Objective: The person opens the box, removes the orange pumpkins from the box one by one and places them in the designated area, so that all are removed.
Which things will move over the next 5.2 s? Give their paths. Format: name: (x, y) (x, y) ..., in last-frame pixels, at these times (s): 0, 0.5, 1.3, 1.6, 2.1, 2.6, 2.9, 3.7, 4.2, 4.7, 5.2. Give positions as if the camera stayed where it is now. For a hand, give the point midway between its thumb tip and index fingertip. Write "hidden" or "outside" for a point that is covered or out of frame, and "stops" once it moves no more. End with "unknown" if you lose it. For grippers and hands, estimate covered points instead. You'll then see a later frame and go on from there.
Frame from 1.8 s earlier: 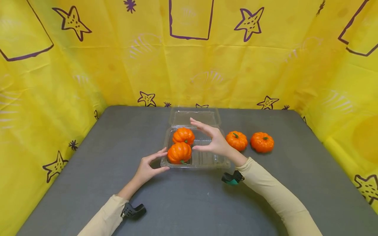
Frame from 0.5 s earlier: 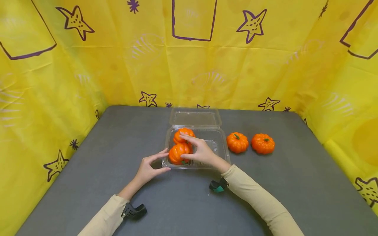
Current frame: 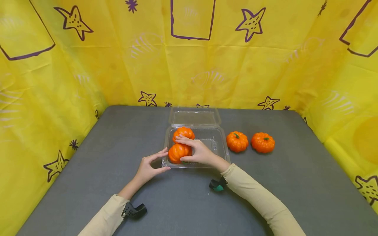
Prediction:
small orange pumpkin: (179, 153) (179, 154) (179, 153) (180, 153) (181, 151) (185, 146) (186, 143) (192, 142) (203, 139) (213, 145) (226, 152)
right hand: (175, 151) (180, 151) (180, 152) (180, 153) (182, 151) (187, 147) (187, 141) (193, 139) (206, 134) (217, 139) (230, 150)

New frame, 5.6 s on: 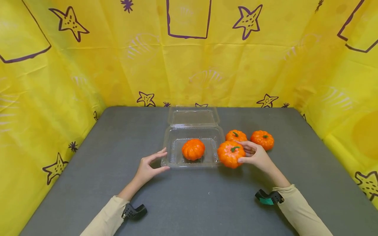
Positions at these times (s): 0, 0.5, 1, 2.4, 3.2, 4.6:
small orange pumpkin: (231, 154) (234, 155) (239, 157) (243, 161) stops
right hand: (236, 152) (239, 154) (244, 154) (249, 158) stops

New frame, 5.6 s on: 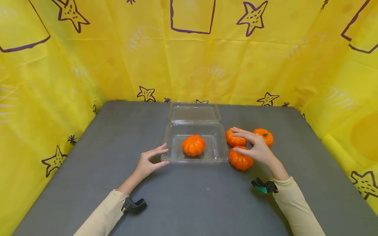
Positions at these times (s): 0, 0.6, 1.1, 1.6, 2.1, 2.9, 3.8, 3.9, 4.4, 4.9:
right hand: (232, 144) (199, 143) (193, 152) (194, 149) (193, 146) (197, 146) (195, 148) (196, 147) (202, 143) (204, 144)

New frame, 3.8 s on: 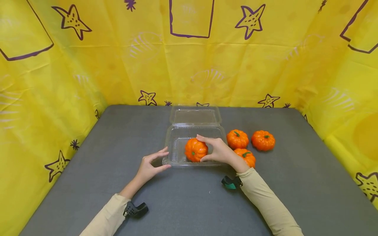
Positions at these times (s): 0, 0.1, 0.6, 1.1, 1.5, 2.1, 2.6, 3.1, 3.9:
small orange pumpkin: (196, 150) (196, 150) (200, 147) (201, 148) (207, 149) (229, 145) (241, 143) (252, 143) (263, 146)
right hand: (196, 150) (197, 150) (202, 146) (205, 146) (212, 147) (235, 146) (246, 141) (257, 142) (268, 145)

